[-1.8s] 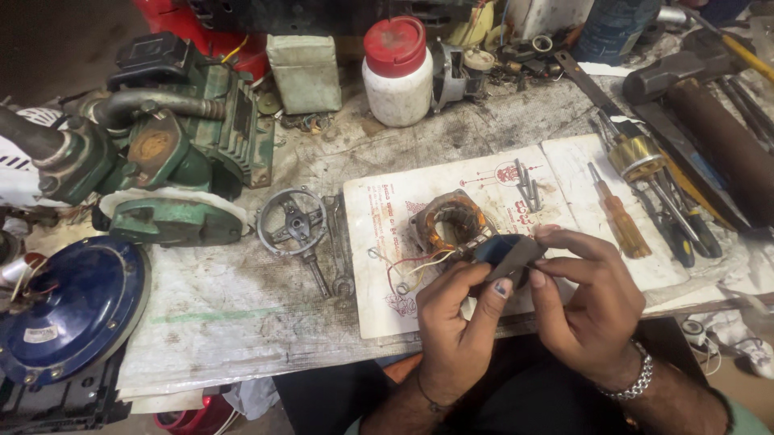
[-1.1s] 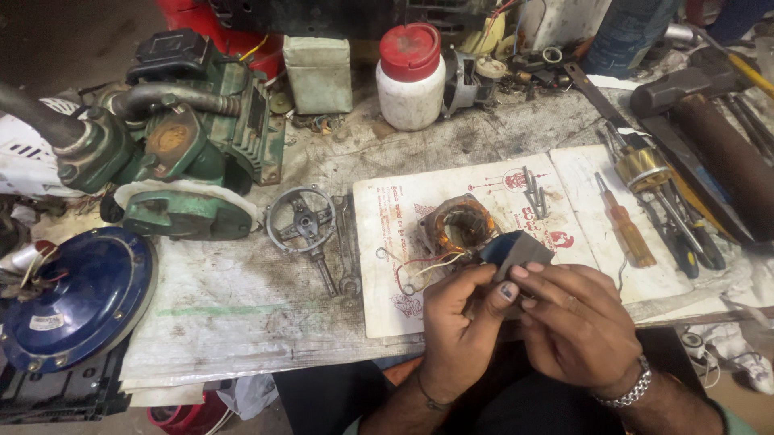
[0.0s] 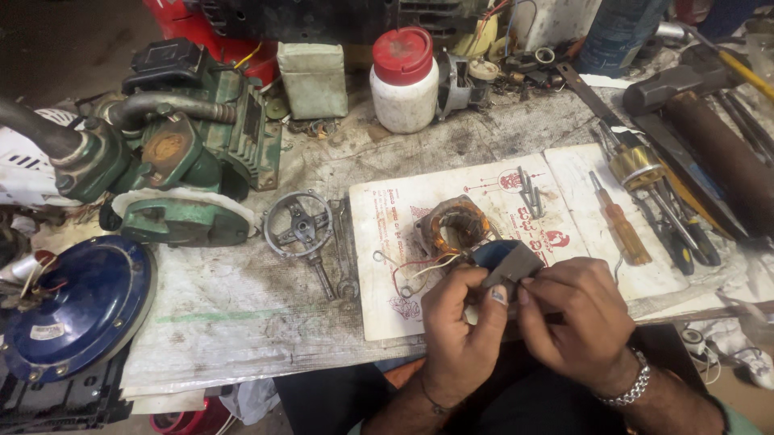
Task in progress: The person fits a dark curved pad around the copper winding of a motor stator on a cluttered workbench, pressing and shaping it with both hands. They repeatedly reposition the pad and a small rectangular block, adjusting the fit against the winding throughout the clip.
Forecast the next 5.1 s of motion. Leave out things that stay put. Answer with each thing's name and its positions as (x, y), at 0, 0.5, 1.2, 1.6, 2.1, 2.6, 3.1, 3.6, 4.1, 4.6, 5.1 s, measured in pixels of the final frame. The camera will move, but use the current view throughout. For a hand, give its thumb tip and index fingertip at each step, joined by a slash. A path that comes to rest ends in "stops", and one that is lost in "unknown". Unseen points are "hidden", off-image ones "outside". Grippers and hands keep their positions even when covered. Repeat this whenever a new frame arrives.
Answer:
left hand: (500, 288)/(493, 281) (505, 288)/(498, 280) (501, 293)/(474, 268) (493, 289)/(473, 267) (493, 288)/(473, 269) (495, 288)/(473, 271) stops

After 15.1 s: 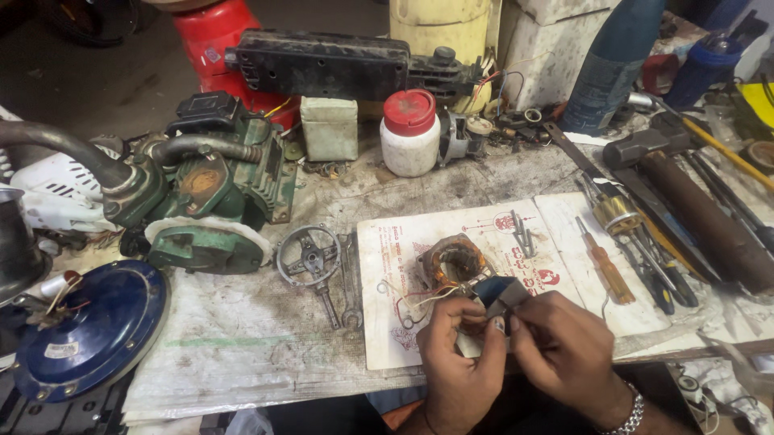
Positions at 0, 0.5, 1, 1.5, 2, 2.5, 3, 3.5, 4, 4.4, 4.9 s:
right hand: (517, 318)/(525, 313) (518, 316)/(524, 309) (523, 319)/(531, 314) (519, 322)/(527, 317) (519, 319)/(527, 313) (516, 319)/(524, 313) (519, 321)/(528, 315) (516, 317)/(524, 310) (520, 311)/(527, 302) (653, 273)/(664, 246) (500, 314)/(509, 306)

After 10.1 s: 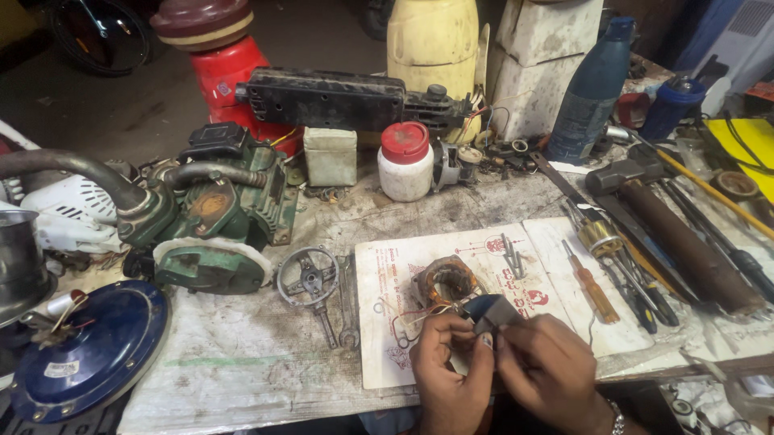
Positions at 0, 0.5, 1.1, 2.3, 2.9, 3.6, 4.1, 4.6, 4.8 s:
dark gray and blue folded abrasive pad: (492, 312) (494, 313) (492, 312) (496, 315) (493, 315) (493, 321) (507, 321) (528, 312) (523, 313)
left hand: (486, 340)/(470, 326) (488, 339)/(469, 325) (489, 340)/(471, 326) (490, 342)/(472, 329) (489, 343)/(472, 330) (487, 345)/(468, 332) (500, 347)/(478, 330) (466, 376)/(407, 369) (383, 402)/(324, 404)
right hand: (506, 337)/(513, 329) (508, 336)/(516, 329) (507, 336)/(515, 330) (507, 338)/(516, 329) (505, 338)/(514, 330) (528, 323)/(534, 317) (542, 322)/(553, 309) (561, 314)/(575, 306) (555, 311)/(570, 305)

